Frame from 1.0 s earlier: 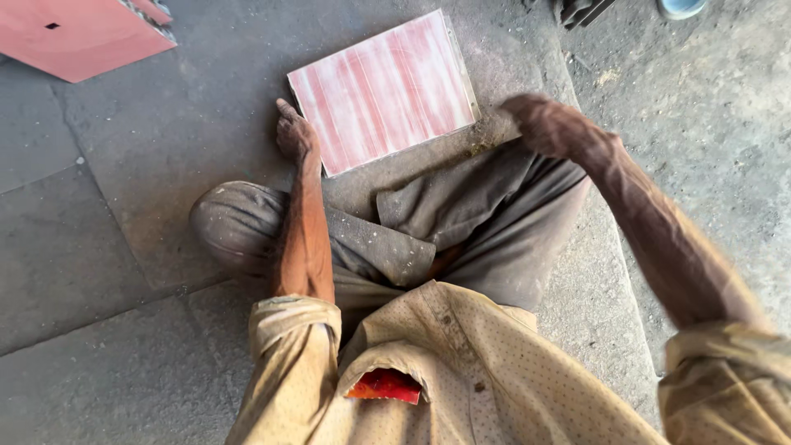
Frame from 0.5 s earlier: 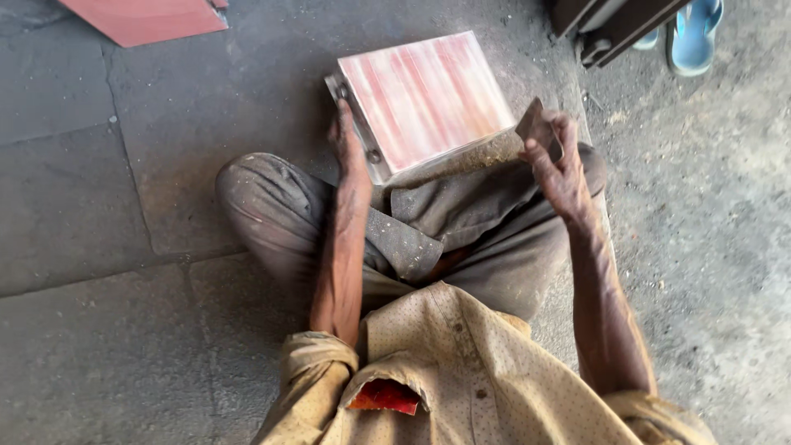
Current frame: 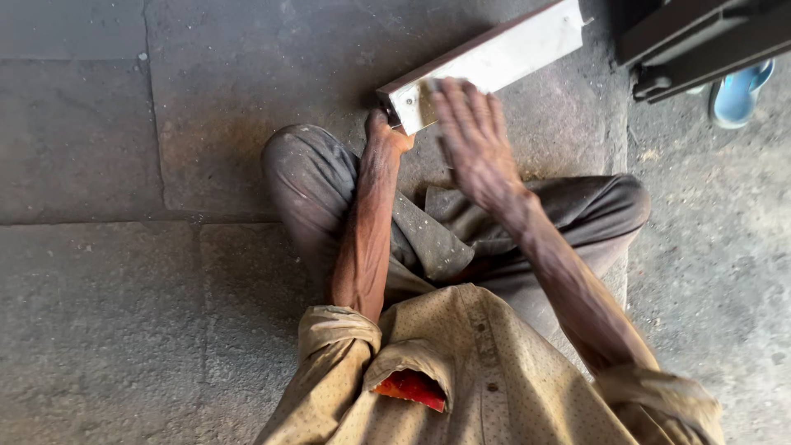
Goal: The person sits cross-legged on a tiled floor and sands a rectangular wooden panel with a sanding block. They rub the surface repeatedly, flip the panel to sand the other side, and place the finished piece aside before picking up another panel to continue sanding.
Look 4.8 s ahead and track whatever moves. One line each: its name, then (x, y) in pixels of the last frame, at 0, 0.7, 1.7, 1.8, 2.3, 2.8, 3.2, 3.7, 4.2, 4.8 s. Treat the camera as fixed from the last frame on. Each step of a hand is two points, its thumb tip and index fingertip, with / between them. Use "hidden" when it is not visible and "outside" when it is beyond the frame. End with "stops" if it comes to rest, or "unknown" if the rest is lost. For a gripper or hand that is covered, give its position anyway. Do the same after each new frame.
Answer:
pink and white rectangular panel: (482, 67) (472, 51) (485, 51) (484, 52) (476, 50) (476, 45) (476, 48) (470, 46) (472, 46) (480, 47)
small gray sandpaper piece: (445, 96) hidden hidden hidden hidden (385, 72) (451, 57) hidden hidden (467, 22)
right hand: (448, 146)/(435, 102) (450, 37)/(458, 9) (509, 7)/outside (441, 42)/outside (410, 87)/(417, 38) (390, 115)/(389, 62) (438, 98)/(461, 44) (437, 113)/(422, 68) (413, 71)/(429, 22) (484, 33)/outside

